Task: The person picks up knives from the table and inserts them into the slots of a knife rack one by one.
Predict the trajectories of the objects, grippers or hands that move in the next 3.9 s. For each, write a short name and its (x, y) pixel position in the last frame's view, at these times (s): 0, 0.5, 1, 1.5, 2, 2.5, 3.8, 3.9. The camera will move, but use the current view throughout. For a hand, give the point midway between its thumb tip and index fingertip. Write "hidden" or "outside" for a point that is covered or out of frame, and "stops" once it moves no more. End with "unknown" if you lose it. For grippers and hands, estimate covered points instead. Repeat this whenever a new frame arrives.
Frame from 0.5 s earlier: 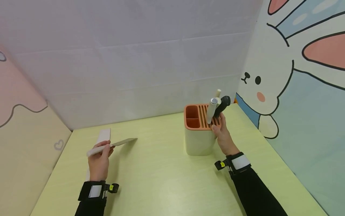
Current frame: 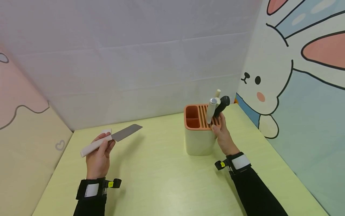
pale pink-handled square-tipped knife: (112, 138) (123, 123) (146, 112) (168, 109) (176, 109) (186, 105) (202, 92) (203, 94)
left hand: (106, 137) (113, 124) (137, 111) (161, 106) (171, 107) (186, 102) (207, 91) (207, 93)

